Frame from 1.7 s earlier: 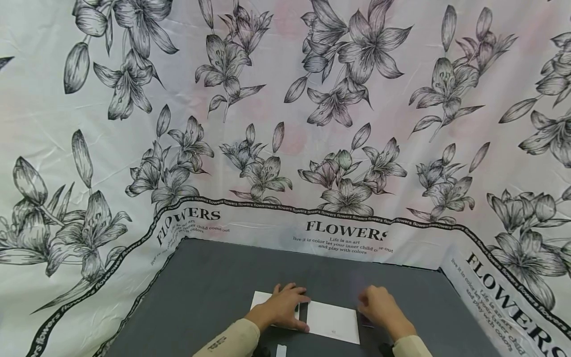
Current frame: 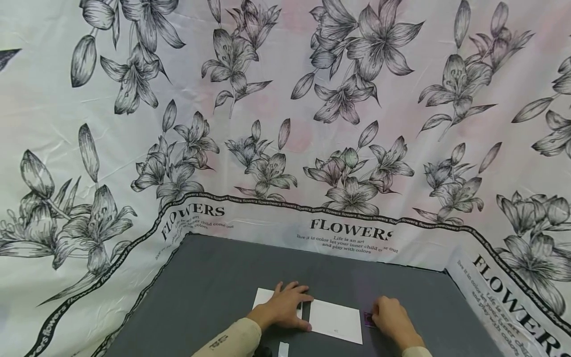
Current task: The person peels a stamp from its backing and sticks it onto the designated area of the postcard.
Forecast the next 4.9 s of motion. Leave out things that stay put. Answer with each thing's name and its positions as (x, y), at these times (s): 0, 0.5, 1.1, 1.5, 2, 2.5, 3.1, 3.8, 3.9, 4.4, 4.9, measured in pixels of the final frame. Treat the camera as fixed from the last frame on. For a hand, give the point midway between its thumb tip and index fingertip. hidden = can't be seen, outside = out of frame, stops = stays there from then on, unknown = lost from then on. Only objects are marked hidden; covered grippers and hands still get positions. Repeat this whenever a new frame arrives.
purple stamp: (369, 319) (369, 321) (368, 319) (362, 317) (354, 317) (349, 320) (346, 316) (339, 312) (338, 312) (336, 311) (334, 309)
right hand: (379, 313) (380, 315) (380, 314) (375, 311) (366, 311) (360, 313) (357, 310) (351, 308) (350, 308) (349, 310) (342, 309)

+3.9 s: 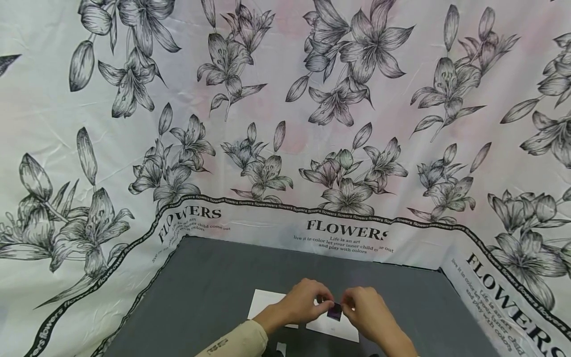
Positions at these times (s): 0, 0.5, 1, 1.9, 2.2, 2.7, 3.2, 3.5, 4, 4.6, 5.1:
purple stamp: (335, 311) (332, 310) (330, 308) (330, 308) (329, 308) (329, 308) (329, 305) (330, 304) (330, 302) (329, 299) (328, 297)
white stamp backing paper: hidden hidden hidden hidden hidden hidden hidden hidden (335, 306) (338, 308) (337, 323)
right hand: (346, 306) (345, 309) (338, 308) (334, 308) (334, 309) (333, 308) (335, 307) (336, 307) (340, 306) (348, 307) (346, 320)

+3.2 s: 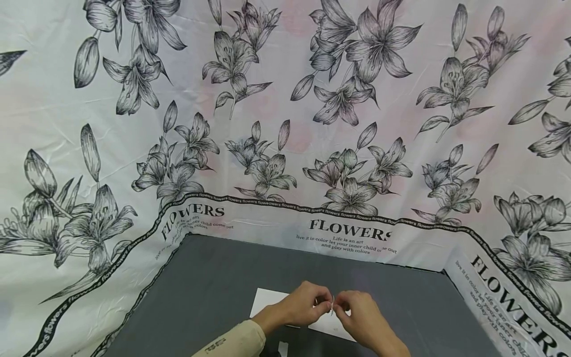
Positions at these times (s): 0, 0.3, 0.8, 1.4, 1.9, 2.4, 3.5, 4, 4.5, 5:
white stamp backing paper: hidden hidden (337, 306) (341, 308) (339, 323) (333, 336) (330, 350) (330, 352) stops
right hand: (338, 308) (338, 307) (343, 306) (351, 308) (348, 321) (344, 333) (340, 348) (344, 352) (344, 347) (352, 331)

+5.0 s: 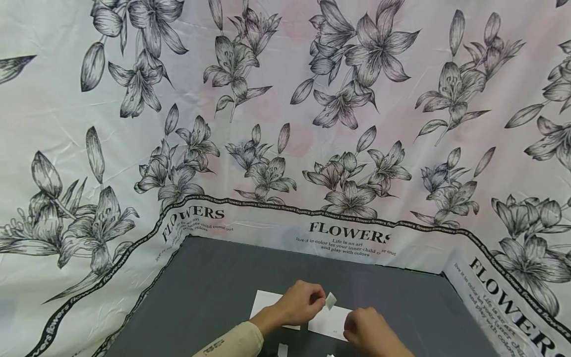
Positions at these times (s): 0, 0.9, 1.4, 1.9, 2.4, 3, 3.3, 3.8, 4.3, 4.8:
purple stamp: (330, 300) (332, 304) (333, 308) (333, 312) (333, 313) (334, 314) (334, 314) (335, 314) (336, 312) (341, 309)
right hand: (352, 332) (342, 314) (339, 316) (337, 317) (339, 313) (338, 315) (339, 314) (342, 311) (345, 309) (348, 304)

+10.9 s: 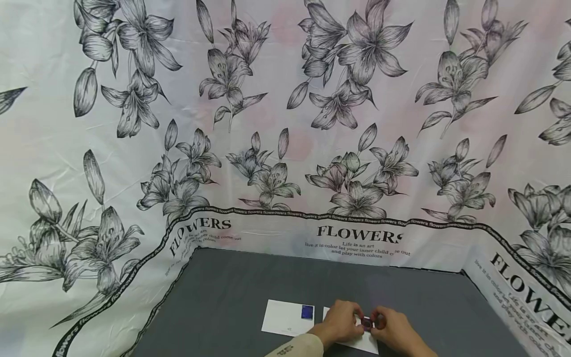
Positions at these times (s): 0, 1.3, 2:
left hand: (367, 321) (359, 312) unknown

